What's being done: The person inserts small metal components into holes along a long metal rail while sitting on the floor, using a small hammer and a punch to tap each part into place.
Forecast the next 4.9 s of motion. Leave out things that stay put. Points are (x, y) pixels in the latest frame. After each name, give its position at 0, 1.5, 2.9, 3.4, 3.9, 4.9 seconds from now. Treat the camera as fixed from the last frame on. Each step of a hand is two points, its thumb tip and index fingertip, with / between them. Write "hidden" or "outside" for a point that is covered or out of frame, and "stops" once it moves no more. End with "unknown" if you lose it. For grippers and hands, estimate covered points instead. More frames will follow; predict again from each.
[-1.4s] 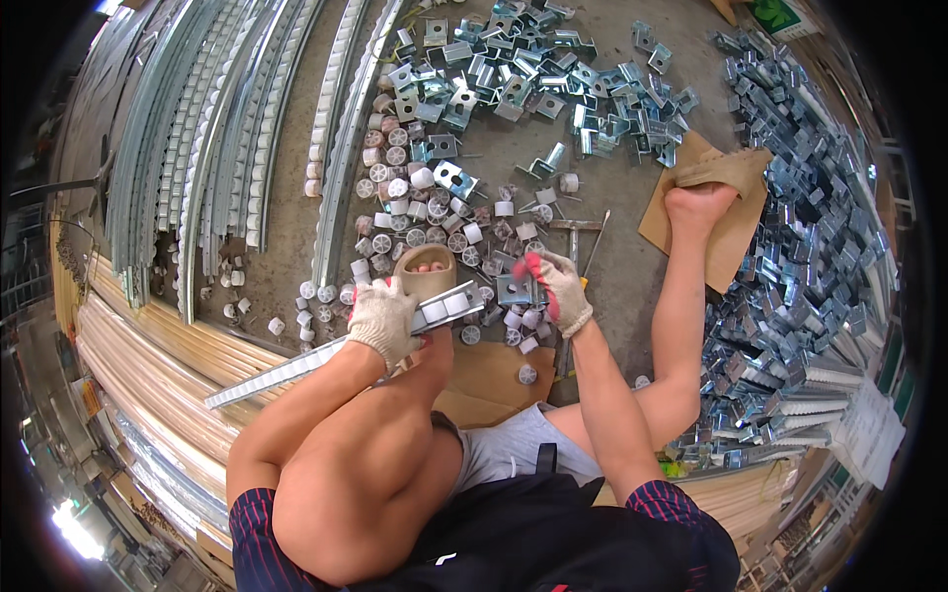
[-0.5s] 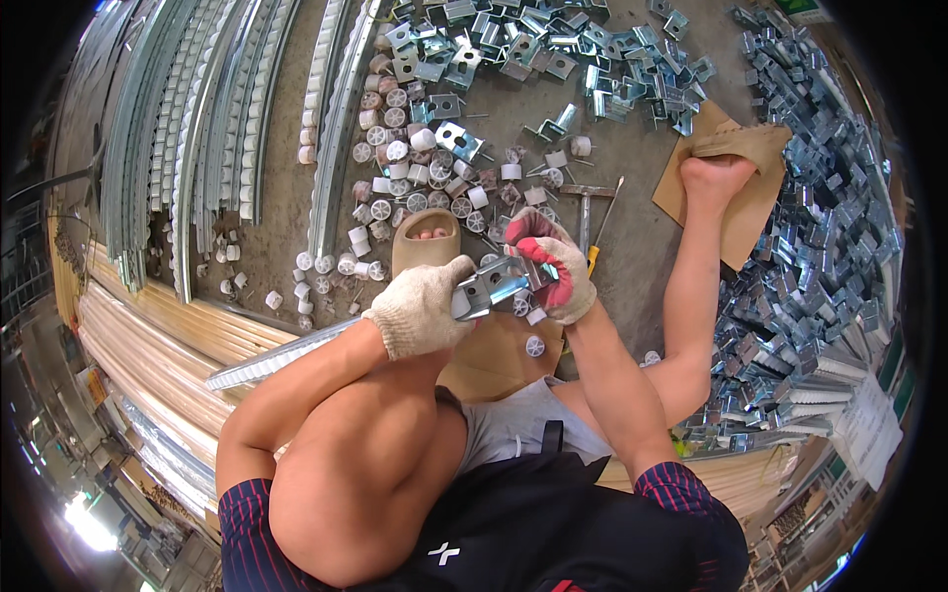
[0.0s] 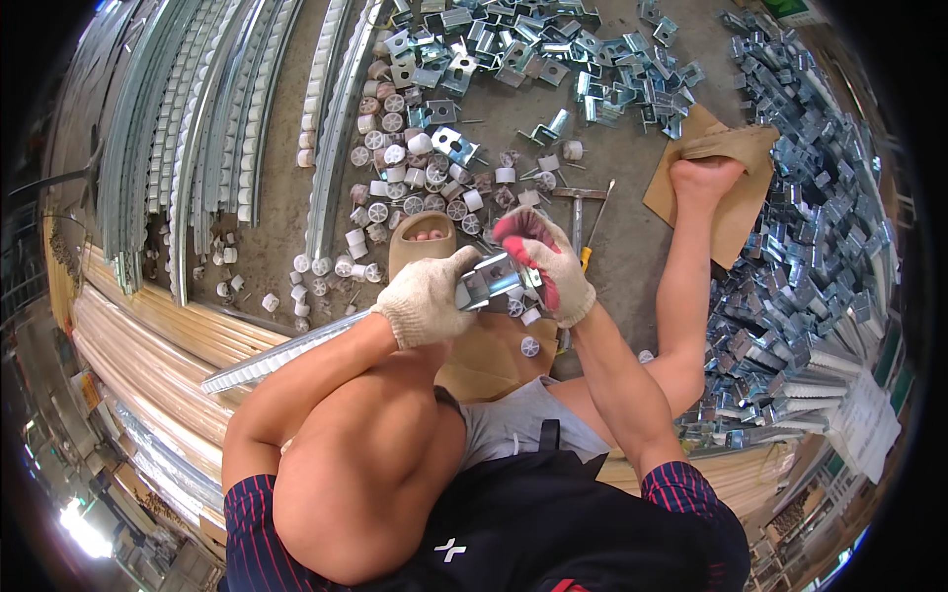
metal rail with white rollers: (344, 327) (343, 295) (338, 307) (342, 302) (337, 297) (330, 240)
small metal-handled hammer: (578, 221) (559, 249) (573, 247) (611, 244) stops
shiny metal end bracket: (499, 277) (488, 220) (488, 236) (493, 232) (486, 227) (236, 408)
shiny metal end bracket: (453, 145) (453, 145) (453, 145) (453, 145) (453, 145) (491, 165)
left hand: (484, 310)/(482, 274) (471, 256)/(470, 203) (475, 271)/(470, 221) (367, 269)/(355, 250) (325, 324)/(316, 317) (284, 351)/(281, 314)
right hand: (517, 238)/(505, 228) (601, 310)/(589, 295) (583, 316)/(577, 274) (601, 304)/(618, 270) (591, 283)/(614, 257) (509, 180)/(504, 166)

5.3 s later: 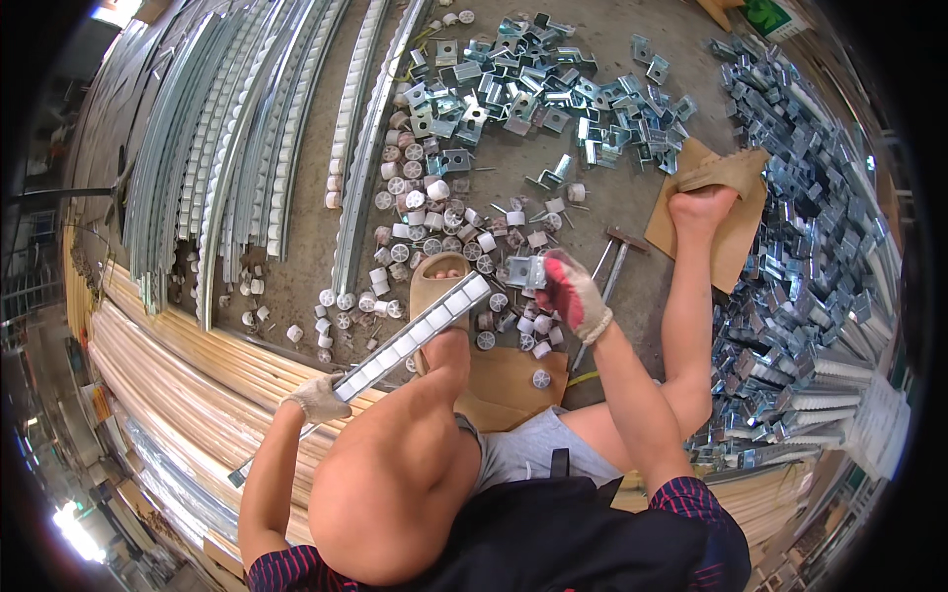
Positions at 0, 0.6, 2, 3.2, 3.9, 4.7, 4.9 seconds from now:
metal rail with white rollers: (375, 364) (413, 324) (361, 363) (358, 366) (344, 374) (359, 361) (357, 359)
yellow-handled screwdriver: (600, 262) (600, 262) (558, 326) (511, 301) (499, 331) (495, 335) (487, 334)
shiny metal end bracket: (523, 271) (551, 276) (562, 265) stops
white plastic roller: (476, 289) (470, 283) (490, 276) (489, 275) (485, 266) stops
left hand: (347, 411)/(345, 385) (444, 337)/(425, 297) (488, 296)/(466, 279) (487, 297)/(467, 279) (482, 291)/(469, 274) (478, 292)/(464, 276) (475, 290)/(463, 275)
right hand: (540, 262)/(539, 266) (568, 280)/(582, 252) (566, 339)/(558, 310) (535, 313)/(538, 303) (498, 356)/(513, 323) (498, 354)/(498, 339) (481, 358)/(487, 342)

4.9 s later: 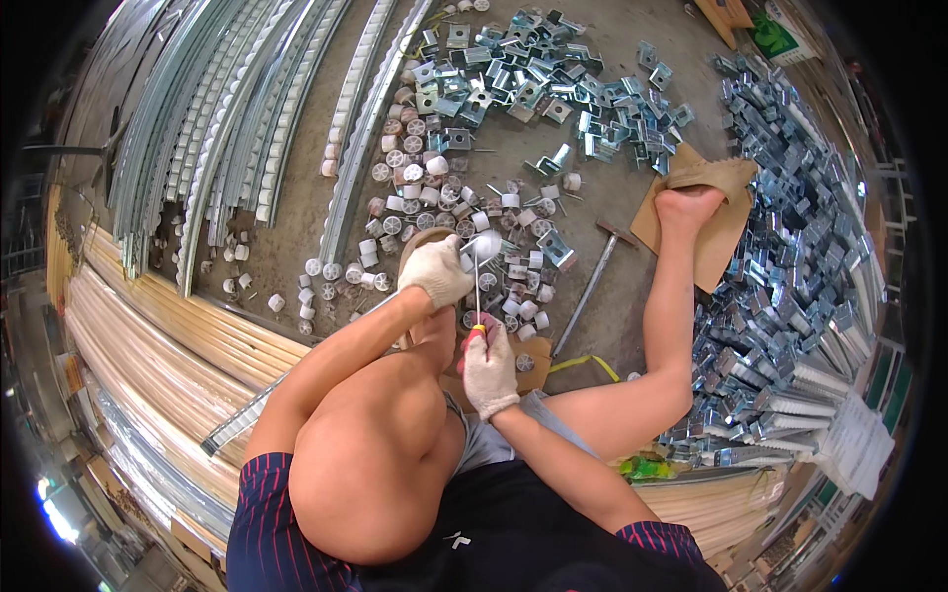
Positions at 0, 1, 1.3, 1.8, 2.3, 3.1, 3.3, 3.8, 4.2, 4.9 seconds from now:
metal rail with white rollers: (341, 330) (460, 267) (460, 270) (466, 280) (474, 293) (473, 273) (468, 264) (470, 273) (465, 269) (304, 377)
small metal-handled hammer: (597, 275) (597, 275) (597, 275) (597, 275) (597, 275) (601, 268) (602, 264) (553, 276) (549, 278) (587, 267)
yellow-handled screwdriver: (477, 311) (605, 290) stops
shiny metal end bracket: (555, 249) (555, 249) (527, 261) (501, 265) (507, 273) (512, 252) (506, 243) (504, 253) (490, 254) hidden
white plastic roller: (486, 244) (603, 179) stops
left hand: (466, 267)/(454, 252) (474, 282)/(452, 261) (475, 285)/(457, 258) (481, 302)/(466, 272) (484, 310)/(483, 268) (477, 303)/(470, 259) (475, 295)/(467, 246) (479, 299)/(473, 255) (477, 294)/(464, 253) (480, 295)/(463, 255)
right hand: (468, 336)/(473, 321) (560, 263)/(579, 266) (538, 258)/(558, 248) (509, 238)/(519, 243) (504, 247)/(513, 255) (580, 276)/(600, 282) (584, 292)/(607, 280) (596, 319)/(587, 288) (585, 322)/(577, 292) (587, 299)/(597, 272)

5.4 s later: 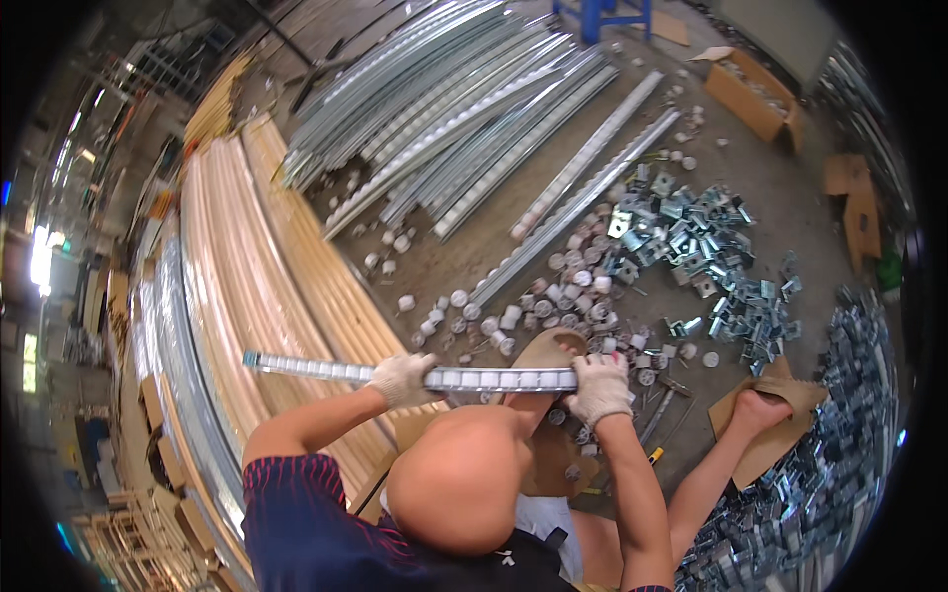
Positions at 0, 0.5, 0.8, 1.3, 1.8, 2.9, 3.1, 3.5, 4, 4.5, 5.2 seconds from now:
metal rail with white rollers: (422, 377) (478, 265) (735, 320) hidden hidden hidden hidden hidden hidden hidden hidden
metal rail with white rollers: hidden hidden hidden hidden hidden (482, 155) (470, 158) (490, 157) (467, 203) (469, 185) (482, 351)
metal rail with white rollers: (518, 151) (518, 151) (518, 151) (518, 151) (518, 151) (518, 151) (518, 151) (536, 162) (548, 175) stops
metal rail with white rollers: hidden hidden hidden hidden hidden hidden hidden (502, 161) (491, 191) stops
shiny metal end bracket: (252, 360) (340, 62) (846, 99) hidden hidden hidden hidden hidden hidden hidden hidden
shiny metal end bracket: hidden hidden (602, 483) (814, 533) (830, 531) hidden hidden hidden hidden hidden hidden
left hand: (447, 399)/(443, 366) (523, 358)/(555, 327) (587, 484)/(652, 460) (573, 460)/(618, 431) (583, 437)/(615, 414) (473, 193)/(431, 168) (471, 214)/(431, 178) (485, 239)/(454, 200) (439, 276)/(416, 272) (376, 304)/(358, 286) (381, 399)/(365, 358)
right hand: (570, 396)/(577, 359) (580, 450)/(592, 414) (604, 483)/(618, 471) unknown

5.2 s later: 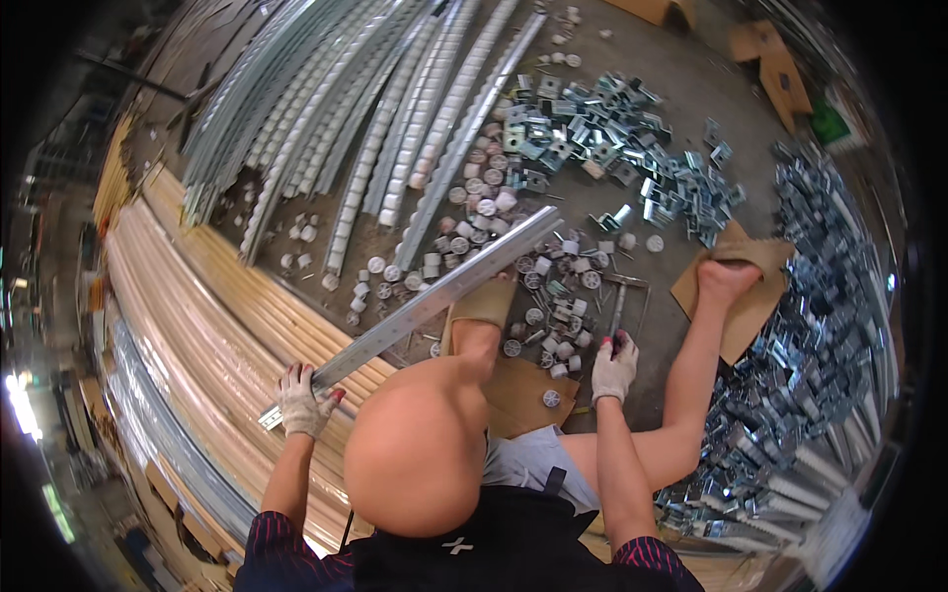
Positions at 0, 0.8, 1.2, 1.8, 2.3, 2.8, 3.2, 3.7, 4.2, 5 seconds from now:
metal rail with white rollers: (418, 311) (491, 245) (480, 278) (509, 275) (444, 342) (521, 311) (521, 311) (512, 293) (442, 346) (509, 308)
small metal-handled hammer: (618, 312) (622, 313) (623, 298) (623, 298) (623, 298) (623, 298) (623, 298) (619, 315) (633, 314) (564, 252)
shiny metal end bracket: (613, 219) (613, 219) (613, 219) (560, 283) (551, 289) (552, 294) (550, 293) (546, 279) (544, 282) (538, 295)
left hand: (341, 392)/(312, 358) (510, 263)/(485, 243) (493, 307)/(460, 292) (520, 297)/(506, 267) (523, 328)/(512, 291) (529, 335)/(524, 298) (530, 333)/(528, 296) (521, 320)/(515, 282) (521, 320)/(514, 283) (523, 334)/(516, 295)
right hand: (610, 343)/(622, 334) (607, 348)/(622, 338) (595, 247)/(610, 229) (572, 277)/(573, 275) (569, 269)/(562, 265) (569, 270)/(561, 264) (562, 273)/(555, 270) (605, 338)/(625, 333) (630, 333)/(630, 309) (564, 288)/(572, 262)

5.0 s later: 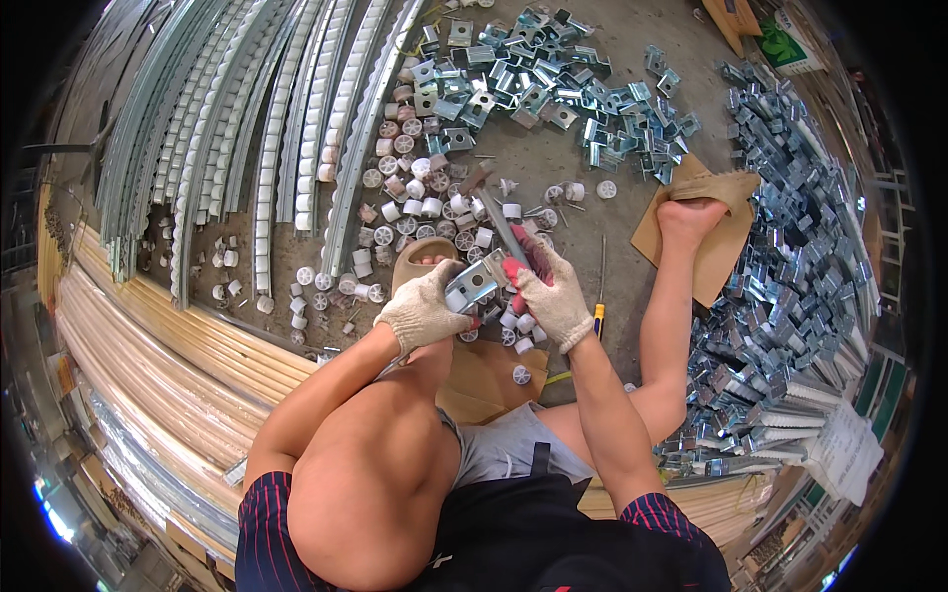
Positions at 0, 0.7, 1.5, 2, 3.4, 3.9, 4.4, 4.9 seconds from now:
metal rail with white rollers: (452, 299) (450, 302) (450, 302) (386, 360) (424, 300) (353, 356) (341, 354) (165, 319)
small metal-handled hammer: (501, 226) (537, 229) (627, 282) (537, 284) (576, 263) (609, 271) (622, 271) (622, 256)
shiny metal end bracket: (480, 280) (486, 278) (486, 275) (476, 271) (460, 271) (461, 258) (437, 252) (383, 279)
left hand: (474, 322)/(458, 278) (473, 327)/(461, 283) (471, 322)/(454, 275) (474, 316)/(450, 269) (443, 319)/(424, 282) (340, 434)/(330, 427) (320, 440)/(321, 440) (99, 303)/(122, 289)
right hand: (508, 267)/(512, 232) (553, 264)/(550, 234) (613, 305)/(618, 270) (578, 316)/(567, 279) (583, 305)/(584, 271) (604, 304)/(619, 279) (608, 298)/(628, 280) (599, 235)/(618, 216)

